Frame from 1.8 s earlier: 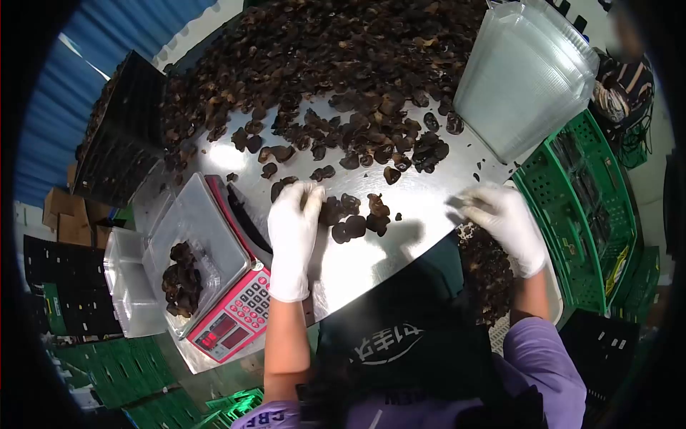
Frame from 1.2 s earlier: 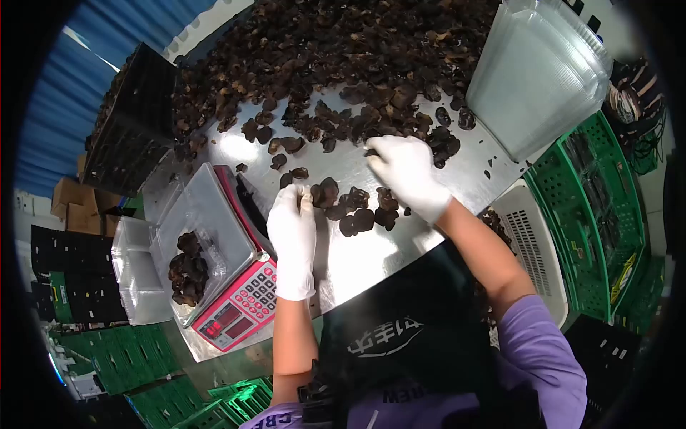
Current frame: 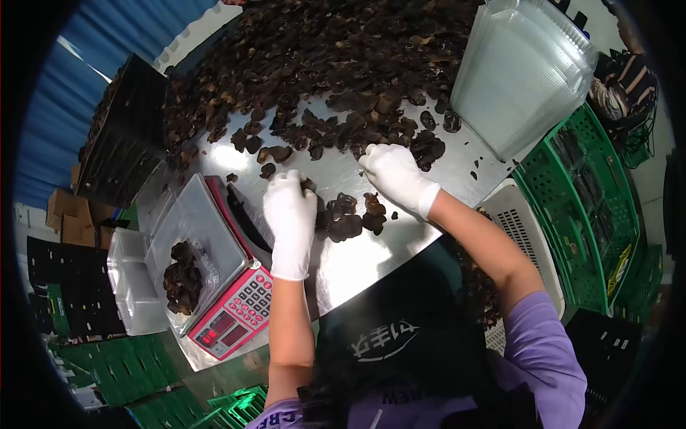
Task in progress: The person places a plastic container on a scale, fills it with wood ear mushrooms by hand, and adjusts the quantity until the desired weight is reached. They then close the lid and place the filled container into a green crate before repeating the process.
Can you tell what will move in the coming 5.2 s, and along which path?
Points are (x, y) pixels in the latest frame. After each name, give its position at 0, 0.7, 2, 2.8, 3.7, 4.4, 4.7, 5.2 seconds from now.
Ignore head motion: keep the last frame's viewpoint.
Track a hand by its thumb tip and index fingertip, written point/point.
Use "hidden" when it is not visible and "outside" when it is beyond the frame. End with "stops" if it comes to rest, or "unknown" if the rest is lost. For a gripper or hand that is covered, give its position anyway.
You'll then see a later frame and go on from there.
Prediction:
handful of dark wood ear mushrooms: (348, 216) (345, 219) (343, 213) (343, 213) (355, 216) (187, 263) (192, 270) (192, 270)
large dark wood ear mushroom: (428, 149) (428, 149) (427, 149) (446, 160) hidden hidden hidden hidden
left hand: (305, 189)/(301, 180) (367, 226)/(360, 220) (365, 187)/(364, 190) (410, 255)/(409, 247) (355, 231)/(350, 200) (185, 284)/(163, 262) (196, 306)/(156, 273) (176, 296)/(151, 283)
right hand: (371, 170)/(371, 168) (395, 219)/(391, 212) (433, 146)/(432, 137) (453, 148)/(443, 147) (357, 236)/(354, 200) (190, 276)/(171, 251) (242, 234)/(231, 210) (280, 204)/(270, 197)

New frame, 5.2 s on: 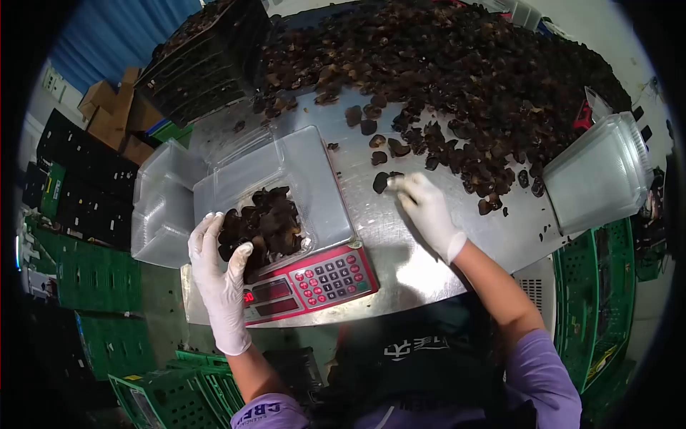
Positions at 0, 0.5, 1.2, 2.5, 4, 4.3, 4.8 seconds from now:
left hand: (255, 246)/(219, 217) (235, 225)/(218, 211) (215, 275)/(200, 262) (401, 280)/(399, 261) (215, 238)/(204, 222) (220, 234)/(213, 217) (194, 258)/(186, 245)
right hand: (399, 196)/(393, 186) (388, 184)/(386, 173) (256, 219)/(244, 197) (461, 208)/(454, 197) (245, 218)/(239, 199) (281, 158)/(277, 136) (374, 137)/(374, 127)

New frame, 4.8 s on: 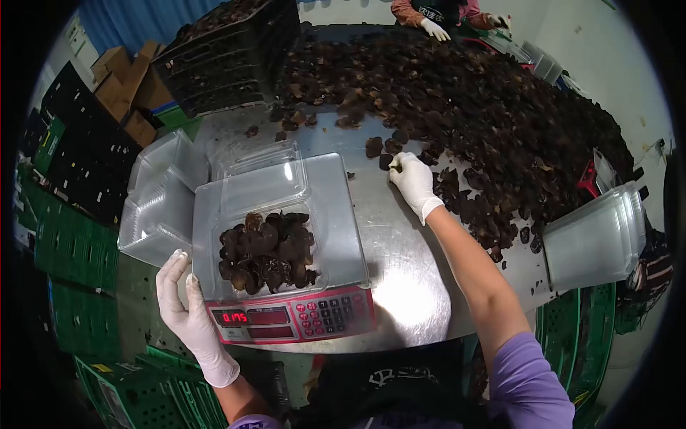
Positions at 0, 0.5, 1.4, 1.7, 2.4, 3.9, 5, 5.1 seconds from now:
clear plastic clamshell container: (267, 240) (267, 240) (267, 240) (267, 240) (267, 240) (258, 254) hidden outside
handful of dark wood ear mushrooms: (273, 252) (273, 252) (273, 252) (273, 252) (273, 252) (263, 248) hidden outside
left hand: (193, 275)/(186, 259) (197, 272)/(190, 255) (216, 256)/(213, 229) (209, 257)/(213, 231) (176, 282)/(174, 264) (230, 288)/(216, 271) unknown
right hand: (391, 173)/(393, 163) (380, 155)/(381, 145) (252, 243)/(240, 227) (270, 259)/(257, 213) outside (317, 269)/(316, 266) (280, 378)/(269, 373) (283, 379)/(272, 376)

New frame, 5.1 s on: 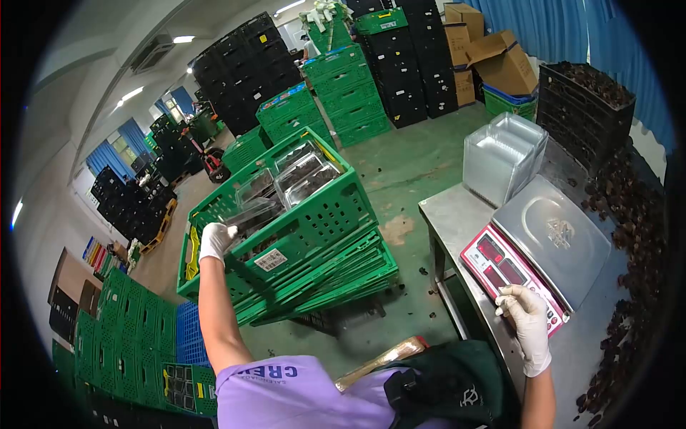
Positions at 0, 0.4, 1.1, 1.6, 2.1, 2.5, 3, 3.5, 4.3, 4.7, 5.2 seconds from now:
clear plastic clamshell container: (253, 216) (294, 185) hidden hidden hidden hidden hidden hidden hidden hidden hidden
clear plastic clamshell container: hidden hidden hidden (499, 155) (566, 239) stops
left hand: (228, 228)/(226, 234) (367, 164)/(369, 147) (481, 147)/(484, 142) (486, 144)/(492, 138) (554, 263)/(562, 259) unknown
right hand: (505, 301)/(501, 294) (536, 353)/(536, 346) (541, 425)/(555, 418) (545, 425)/(557, 420) outside unknown

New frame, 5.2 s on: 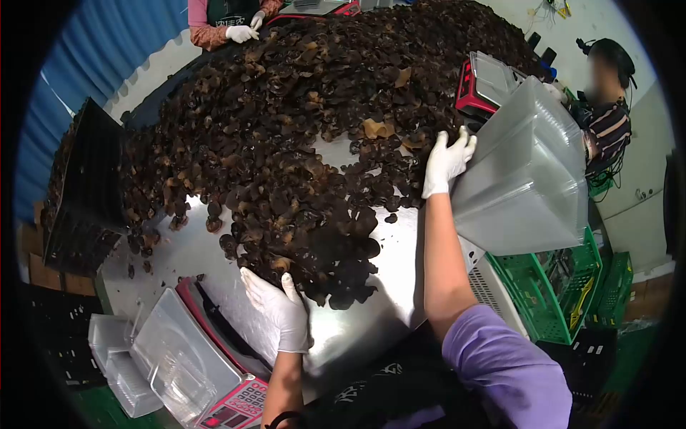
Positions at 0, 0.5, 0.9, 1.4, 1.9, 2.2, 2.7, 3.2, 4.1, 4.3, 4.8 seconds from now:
heap of dark wood ear mushrooms: (300, 161) (304, 177) (310, 176) (292, 179) (292, 175) (290, 176) (286, 178) (271, 182) (278, 225) stops
left hand: (286, 275)/(244, 269) (285, 277)/(246, 269) (277, 274)/(239, 271) (279, 275)/(242, 271) (282, 273)/(242, 270) (285, 273)/(241, 270) (283, 272)/(241, 270) (286, 272)/(242, 270) (264, 288)/(231, 289) (331, 365)/(321, 342) outside
right hand: (440, 134)/(461, 128) (369, 129)/(378, 118) (297, 176)/(304, 139) (352, 142)/(355, 132) (381, 107)/(394, 86) (375, 116)/(381, 107) (369, 131)/(364, 108) (255, 151)/(262, 140) (469, 339)/(474, 312) (460, 344)/(469, 321) (324, 315)/(305, 295)

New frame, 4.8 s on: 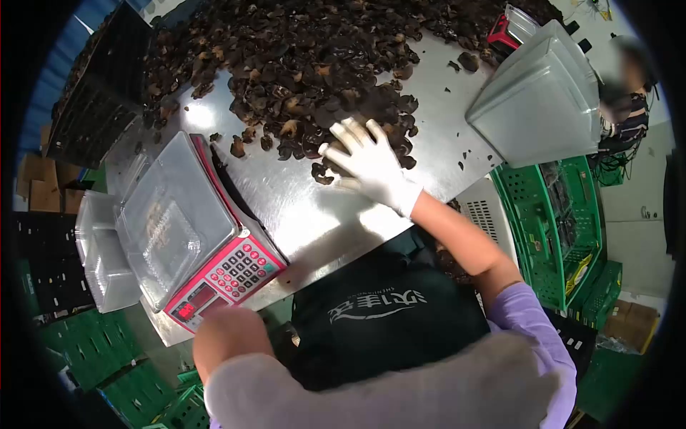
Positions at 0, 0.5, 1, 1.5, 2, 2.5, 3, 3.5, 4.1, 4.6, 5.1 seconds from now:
small bunch of dark wood ear mushrooms: hidden (328, 172) (338, 192) (337, 193) (367, 179) (369, 193) (369, 193) (369, 193) (347, 194) (343, 198) (341, 200)
left hand: (469, 414)/(503, 396) (329, 195)/(319, 172) (341, 197)/(325, 183) (335, 197)/(327, 185) (349, 159)/(338, 153) (338, 175)/(337, 163) (348, 155)/(342, 154) (369, 144)/(365, 134) (317, 195)/(310, 196) (312, 211)/(301, 194) (317, 209)/(310, 182)
right hand: (340, 177)/(326, 147) (415, 132)/(417, 106) (384, 209)/(373, 190) (398, 169)/(398, 162) (386, 193)/(385, 171) (377, 180)/(376, 162) (421, 178)/(422, 160) (390, 198)/(394, 171) (363, 202)/(355, 187) (365, 195)/(363, 189) (361, 193)/(362, 184)

